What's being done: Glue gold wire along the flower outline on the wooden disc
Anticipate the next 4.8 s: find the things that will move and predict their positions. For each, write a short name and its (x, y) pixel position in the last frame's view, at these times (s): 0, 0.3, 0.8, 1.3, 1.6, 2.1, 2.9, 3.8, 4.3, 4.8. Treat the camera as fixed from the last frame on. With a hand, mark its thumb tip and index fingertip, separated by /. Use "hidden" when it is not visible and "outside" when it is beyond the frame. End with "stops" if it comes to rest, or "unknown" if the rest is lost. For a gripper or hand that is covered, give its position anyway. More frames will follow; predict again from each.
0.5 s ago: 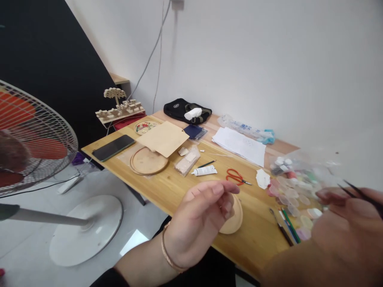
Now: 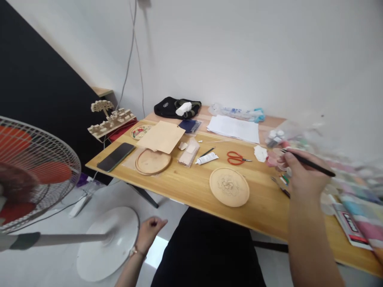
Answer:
black tweezers: (308, 163) (283, 160) (256, 168) (261, 164) (252, 159) (247, 164) (246, 167) (256, 174) (256, 177) (255, 181)
red-handled scissors: (238, 159) (238, 159) (238, 159) (238, 159) (238, 159) (238, 159) (238, 159) (238, 159) (232, 159) (257, 139)
left hand: (169, 214)/(164, 223) (166, 242)/(156, 248) (214, 207)/(206, 210) (227, 166)/(235, 167) (224, 168)/(233, 169) (224, 168)/(232, 169) (229, 168)/(233, 168) (225, 170)/(232, 169) (227, 171)/(229, 171) (230, 175)/(231, 169)
right hand: (284, 150)/(288, 149) (267, 153)/(269, 154) (241, 163)/(241, 165) (249, 161)/(245, 164) (248, 163)/(243, 158) (240, 166)/(239, 164) (244, 170)/(240, 171) (255, 173)/(254, 179) (226, 158)/(229, 154) (249, 136)/(253, 137)

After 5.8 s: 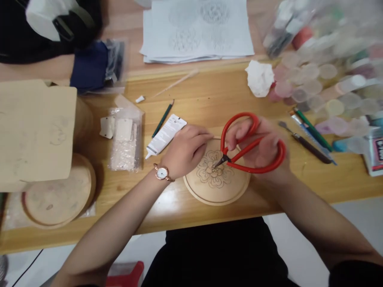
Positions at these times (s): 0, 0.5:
red-handled scissors: (248, 147) (238, 154)
right hand: (265, 137)/(238, 140) (244, 153)/(226, 157)

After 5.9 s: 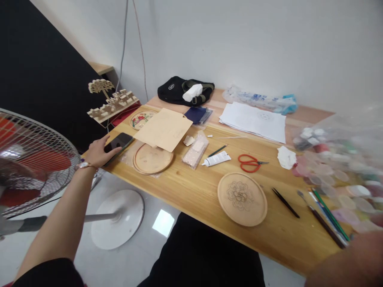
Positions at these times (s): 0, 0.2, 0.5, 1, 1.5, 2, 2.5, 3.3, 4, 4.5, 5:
left hand: (116, 145)/(110, 138) (103, 148)/(96, 143) (105, 163)/(96, 158) (106, 166)/(103, 162) (107, 166)/(103, 161) (107, 166)/(104, 160) (107, 166)/(103, 159) (107, 165)/(102, 160) (125, 145)/(119, 137) unknown

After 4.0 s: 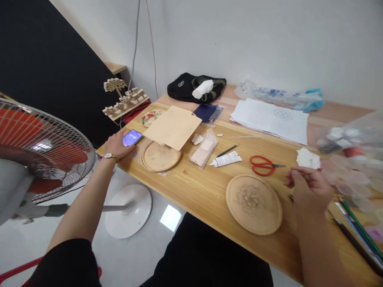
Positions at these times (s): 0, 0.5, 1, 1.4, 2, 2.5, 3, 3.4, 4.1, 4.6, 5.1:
red-handled scissors: (265, 166) (265, 166) (265, 166) (265, 166) (265, 166) (265, 166) (265, 166) (260, 166) (299, 186) (279, 184) (275, 184)
right hand: (290, 171)/(292, 169) (291, 171)/(293, 169) (293, 172)/(295, 170) (290, 171)/(289, 170) (283, 173)/(280, 172) (265, 181)/(259, 179) (275, 171)/(270, 165) (264, 164)/(259, 163) (296, 188)/(295, 183) (287, 187)/(276, 185) (274, 185)/(274, 192)

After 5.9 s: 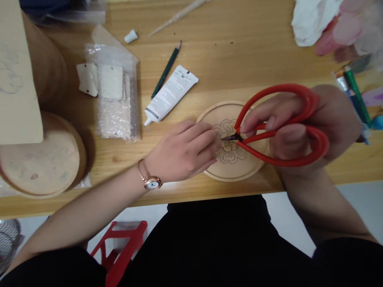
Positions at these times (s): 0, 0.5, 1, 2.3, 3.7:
red-handled scissors: (278, 128) (275, 131) (273, 134) hidden (248, 58)
left hand: (217, 159)/(218, 147) (217, 159)/(217, 147) (218, 158)/(218, 147) (217, 158)/(220, 144) (217, 156)/(222, 139)

